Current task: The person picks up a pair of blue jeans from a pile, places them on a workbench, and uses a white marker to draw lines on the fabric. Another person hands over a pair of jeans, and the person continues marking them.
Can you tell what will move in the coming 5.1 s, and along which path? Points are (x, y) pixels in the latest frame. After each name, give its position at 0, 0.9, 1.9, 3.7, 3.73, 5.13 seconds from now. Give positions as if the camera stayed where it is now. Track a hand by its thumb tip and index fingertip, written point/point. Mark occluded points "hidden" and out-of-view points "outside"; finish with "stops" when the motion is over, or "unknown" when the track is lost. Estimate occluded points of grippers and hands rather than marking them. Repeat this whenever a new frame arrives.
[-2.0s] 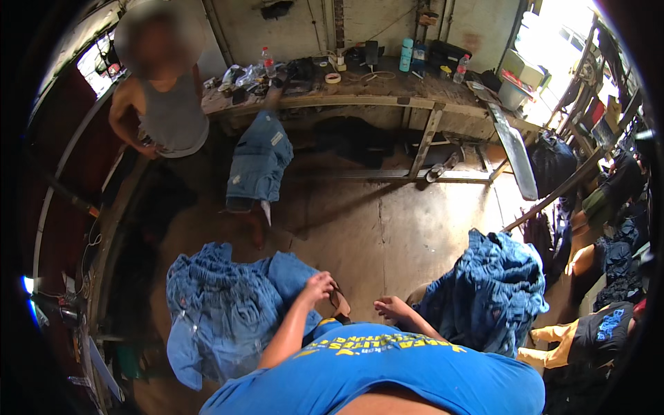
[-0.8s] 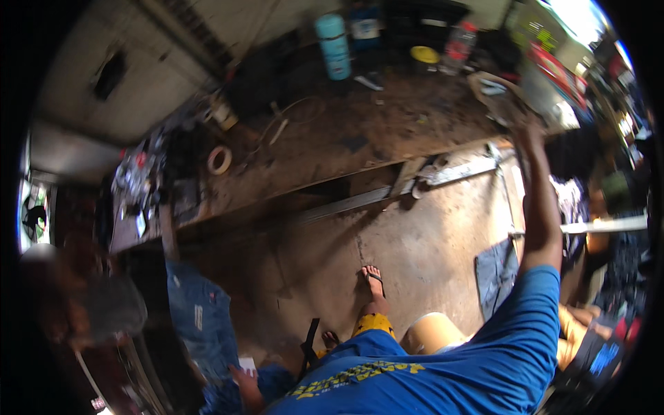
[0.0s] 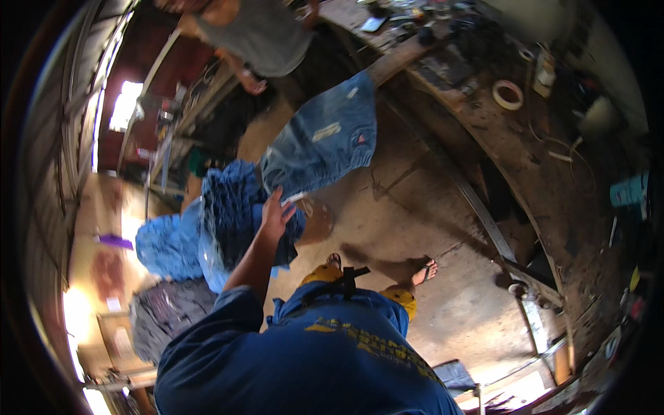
blue denim shorts: (322, 140) (173, 264) (218, 319) (156, 187) (156, 185) (161, 166)
black-handled pliers: hidden (292, 210) (182, 274) (150, 180) (150, 179) (150, 194)
left hand: (279, 190)/(278, 190) (150, 299)/(151, 281) (218, 321)/(220, 321) (158, 213)/(158, 213) (160, 215)/(159, 214) (136, 234)/(136, 235)
right hand: (607, 363)/(608, 366) (286, 211)/(290, 210) (181, 280)/(184, 277) (151, 184)/(149, 181) (151, 184)/(149, 181) (150, 196)/(150, 195)

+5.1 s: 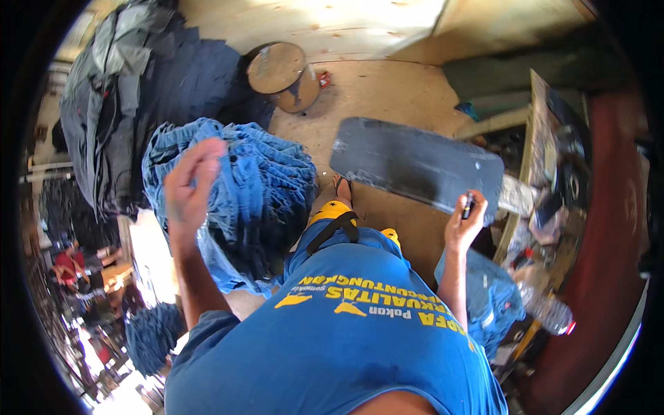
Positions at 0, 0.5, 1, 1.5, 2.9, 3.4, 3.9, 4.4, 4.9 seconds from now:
black-handled pliers: (468, 205) (441, 148) (438, 158) (439, 159) (412, 153) (412, 157) (294, 179) (210, 199) (163, 213)
left hand: (211, 165)/(212, 145) (247, 163)/(213, 136) (243, 162)/(217, 140) (239, 161)/(214, 139) (264, 124)/(252, 108) (367, 99)/(376, 87) (415, 125)/(428, 121) (455, 170)/(476, 179) (275, 203)/(291, 232)
right hand: (461, 197)/(470, 194) (437, 151)/(444, 140) (438, 162)/(443, 150) (439, 162)/(443, 150) (414, 163)/(427, 149) (411, 165)/(425, 159) (182, 226)/(175, 229) (182, 235)/(178, 226) (171, 215)/(168, 209)

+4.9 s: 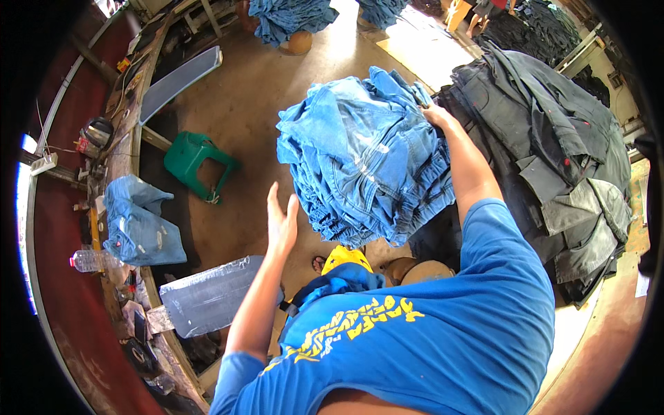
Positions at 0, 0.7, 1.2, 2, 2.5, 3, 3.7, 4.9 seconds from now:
black-handled pliers: (424, 101) (428, 119) (420, 119) (479, 133) (520, 148) (404, 134) hidden (221, 283)
stack of blue denim shorts: (368, 156) (371, 168) (353, 168) (386, 182) (383, 161) (385, 170) (142, 364) (142, 364)
left hand: (296, 199)/(273, 185) (321, 156)/(290, 154) (299, 163)/(286, 156) (358, 137)/(348, 136) (359, 149)/(346, 137) (297, 160)/(273, 145) (209, 390)/(207, 390) (148, 399)/(142, 401)
right hand: (414, 106)/(424, 108) (421, 120)/(429, 136) (415, 118)/(414, 128) (442, 177)/(434, 179) (511, 146)/(511, 152) (401, 131)/(410, 123) (282, 136)/(285, 134) (223, 291)/(228, 281)

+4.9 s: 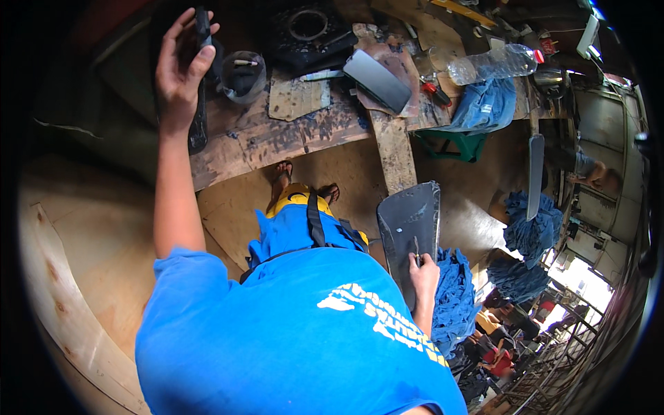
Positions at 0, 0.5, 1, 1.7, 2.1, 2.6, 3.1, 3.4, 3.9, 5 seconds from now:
black-handled pliers: (418, 254) (417, 253) (416, 260) (416, 258) (414, 254) (414, 255) (414, 261) (424, 225) (259, 94) (406, 192)
small dark sanding block: (203, 29) (323, 113) (310, 112) (310, 112) (310, 112) (310, 112) (310, 112) (310, 112) (310, 112) hidden
small pale blade piece: hidden hidden hidden hidden hidden hidden (227, 87) (229, 101) hidden (399, 129)
left hand: (217, 48)/(200, 9) (317, 132)/(336, 104) (196, 64)/(196, 56) (235, 90)/(224, 77) (232, 95)/(222, 77) (218, 92)/(218, 79) (222, 88)/(219, 83) (225, 105)/(223, 100) (243, 108)/(242, 100) (395, 142)/(400, 128)
right hand: (411, 255)/(419, 263) (412, 254)/(420, 264) (411, 260)/(418, 267) (411, 257)/(417, 264) (410, 255)/(416, 264) (411, 255)/(417, 260) (411, 260)/(417, 266) (416, 222)/(421, 223) (258, 110)/(271, 94) (390, 197)/(393, 202)

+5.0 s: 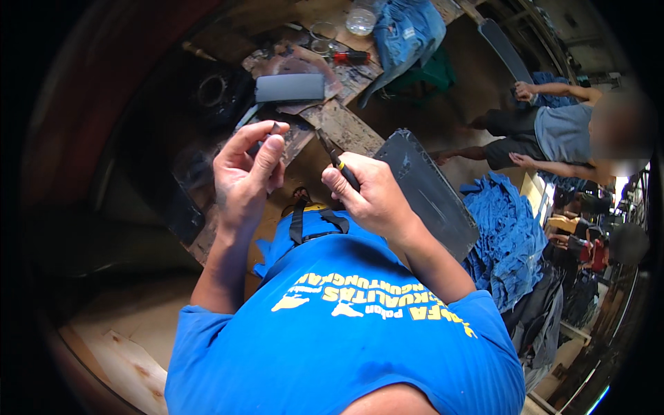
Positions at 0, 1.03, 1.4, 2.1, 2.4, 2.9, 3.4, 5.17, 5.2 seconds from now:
black-handled pliers: (338, 163) hidden hidden (474, 210) (467, 216) stops
small dark sanding block: hidden (248, 155) (250, 168) stops
left hand: (276, 140)/(281, 125) (253, 170)/(241, 136) (273, 175)/(244, 150) (397, 177)/(399, 149) (395, 178)/(397, 151) (396, 182)/(400, 153) stops
right hand: (322, 176)/(336, 177) (269, 150)/(283, 140) (277, 179)/(281, 157) (474, 214)/(471, 219) (466, 221)/(465, 225) stops

